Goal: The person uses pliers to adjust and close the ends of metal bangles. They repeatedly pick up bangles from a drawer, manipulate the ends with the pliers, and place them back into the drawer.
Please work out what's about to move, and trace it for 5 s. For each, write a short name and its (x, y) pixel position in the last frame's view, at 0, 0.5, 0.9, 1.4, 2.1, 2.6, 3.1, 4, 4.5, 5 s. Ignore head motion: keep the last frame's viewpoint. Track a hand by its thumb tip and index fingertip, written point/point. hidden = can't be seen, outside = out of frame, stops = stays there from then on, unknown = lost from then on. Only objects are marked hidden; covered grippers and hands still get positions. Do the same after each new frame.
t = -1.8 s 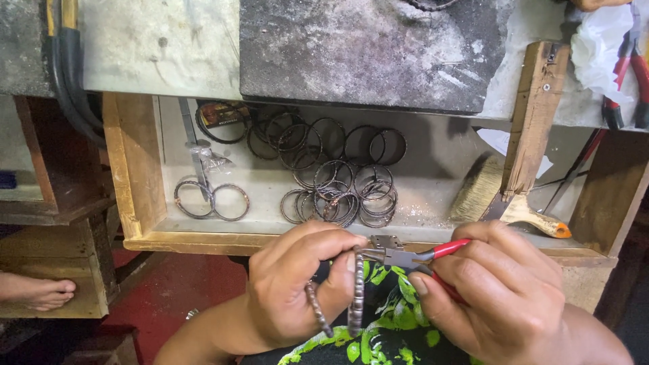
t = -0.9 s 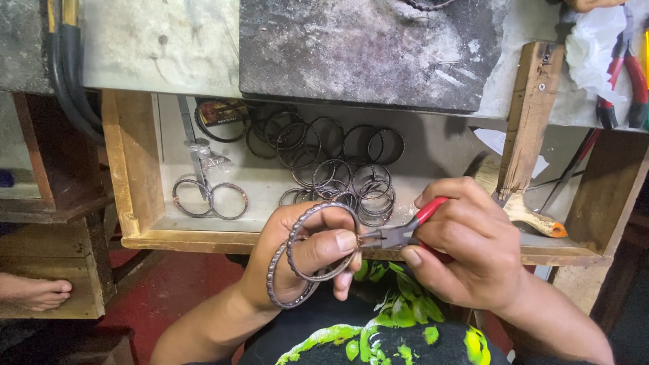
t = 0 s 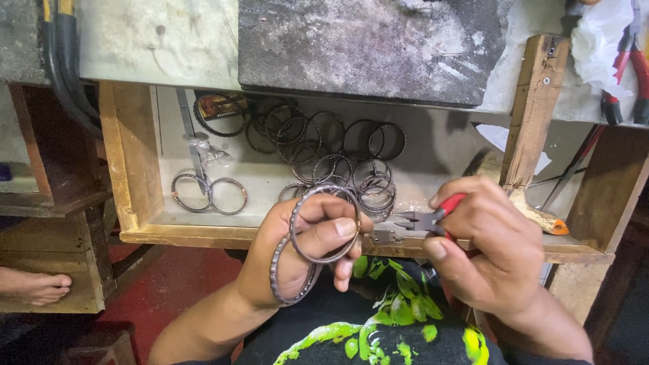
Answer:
red-handled pliers: (432, 222) (399, 222) (409, 223) (415, 210) (438, 261) (411, 250) (423, 261) (429, 271) (423, 261) (424, 262)
textured metal bangle: (324, 224) (384, 256) (396, 266) (401, 258) (379, 220) (386, 224) (382, 217) (368, 217) stops
textured metal bangle: (294, 271) (342, 291) (325, 284) (303, 280) (298, 279) (303, 289) (306, 296) (318, 308) (313, 302) (318, 311)
left hand: (354, 226)/(368, 228) (359, 240)/(357, 215) (378, 251)/(368, 252) (368, 252)/(373, 255) (353, 241)/(354, 236) (359, 249)/(360, 247) (354, 249)/(363, 242) (358, 258)/(355, 247) (349, 251)/(353, 242) (356, 256)/(351, 246)
right hand: (424, 245)/(435, 245) (386, 302)/(399, 247) (410, 243)/(419, 247) (411, 231)/(418, 232) (445, 292)/(446, 267) (422, 282)/(424, 258) (415, 282)/(439, 275) (421, 284)/(453, 292) (423, 280)/(446, 276) (421, 276)/(452, 284)

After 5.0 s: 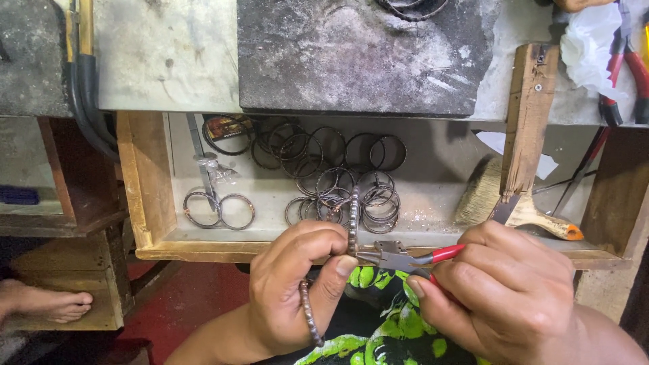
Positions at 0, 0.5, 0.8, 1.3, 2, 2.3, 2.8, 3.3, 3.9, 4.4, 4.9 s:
red-handled pliers: (413, 264) (394, 243) (401, 240) (413, 217) (407, 246) (402, 253) (396, 195) (360, 225) (393, 200) (343, 238) (349, 237)
textured metal bangle: (354, 223) (366, 216) (375, 247) (376, 230) (387, 264) (392, 263) (411, 228) (411, 23) stops
textured metal bangle: (310, 312) (306, 308) (289, 294) (300, 293) (315, 311) (314, 299) (289, 260) (327, 235) (357, 232) (338, 267) (349, 273)
left hand: (346, 258)/(342, 250) (342, 251)/(349, 241) (348, 248)/(356, 252) (353, 248)/(361, 242) (369, 282)/(365, 260) (357, 261)/(354, 244) (313, 218)/(319, 224) (331, 233)/(327, 222) (375, 361)/(351, 345) unknown
right hand: (410, 277)/(441, 285) (392, 251)/(406, 251) (402, 254)/(419, 241) (398, 247)/(416, 220) (402, 277)/(399, 256) (397, 280)/(397, 264) (393, 216)/(404, 227) (350, 271)/(365, 234) (379, 237)/(397, 223) (349, 257)/(359, 249) (353, 256)/(364, 249)

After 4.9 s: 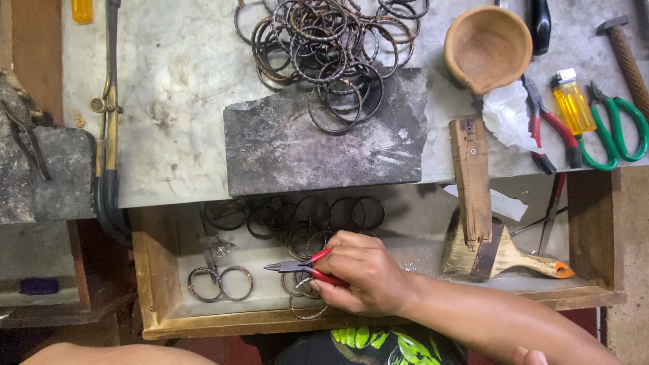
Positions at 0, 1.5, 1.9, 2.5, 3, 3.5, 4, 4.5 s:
red-handled pliers: (307, 266) (319, 255) (345, 224) (350, 214) (344, 253) (340, 236) (366, 217) (364, 272)
textured metal bangle: (309, 298) (301, 270) (330, 265) (337, 253) (289, 269) (318, 289) (329, 274) (318, 240)
left hand: outside/(548, 19) (359, 323)/(355, 308) (306, 249)/(325, 241) (310, 265)/(326, 247) (299, 250)/(305, 236) (309, 275)/(315, 257) (318, 282)/(326, 278) (301, 272)/(309, 262)
right hand: (310, 282)/(322, 276) (322, 269)/(328, 265) (337, 243)/(348, 238) (344, 229)/(356, 233) (348, 279)/(353, 271) (341, 276)/(340, 251) (361, 267)/(376, 235) (363, 288)/(388, 284)

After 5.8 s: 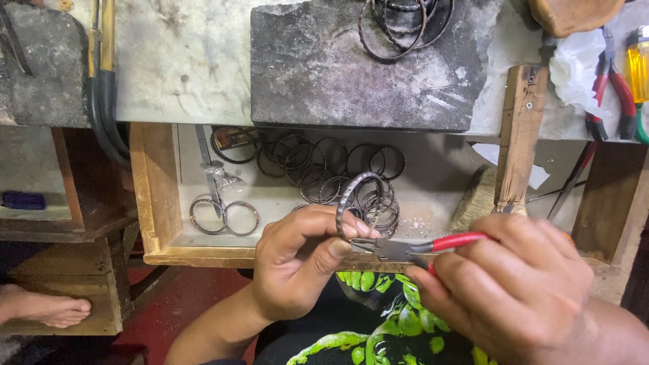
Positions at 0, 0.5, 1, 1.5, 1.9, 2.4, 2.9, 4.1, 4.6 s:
red-handled pliers: (414, 251) (418, 242) (420, 253) (419, 204) (398, 214) (408, 251) (420, 268) (415, 261) (417, 269)
textured metal bangle: (362, 207) (385, 234) (381, 241) (372, 239) (376, 241) (324, 244) (333, 258) (344, 283) (347, 288)
left hand: (345, 244)/(351, 232) (346, 250)/(359, 243) (348, 252)/(356, 251) (344, 236)/(355, 237) (354, 233)/(355, 216) (351, 233)/(360, 228) (354, 240)/(368, 233) (351, 250)/(352, 236) (348, 252)/(348, 239)
right hand: (410, 266)/(446, 268) (421, 261)/(449, 259) (422, 271)/(445, 263) (406, 255)/(407, 224) (401, 243)/(405, 228) (410, 277)/(415, 259) (412, 280)/(421, 264) (416, 282)/(433, 274) (417, 288)/(439, 283)

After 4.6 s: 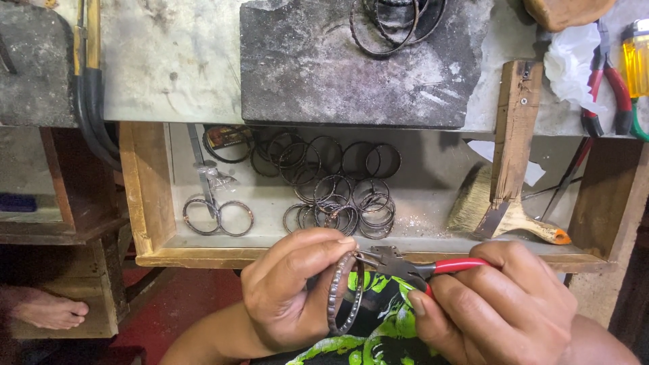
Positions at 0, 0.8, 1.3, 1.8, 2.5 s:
red-handled pliers: (417, 272) (413, 269) (410, 268) (413, 239) (373, 201)
textured metal bangle: (346, 293) (329, 292) (343, 295) (313, 272) (349, 245)
left hand: (346, 255)/(346, 243) (349, 263)/(359, 255) (340, 257)/(349, 249) (337, 253)/(349, 245) (356, 277)/(359, 258)
right hand: (417, 292)/(439, 286) (423, 292)/(435, 280) (413, 289)/(433, 283) (422, 262)/(423, 257) (364, 227)/(390, 245)

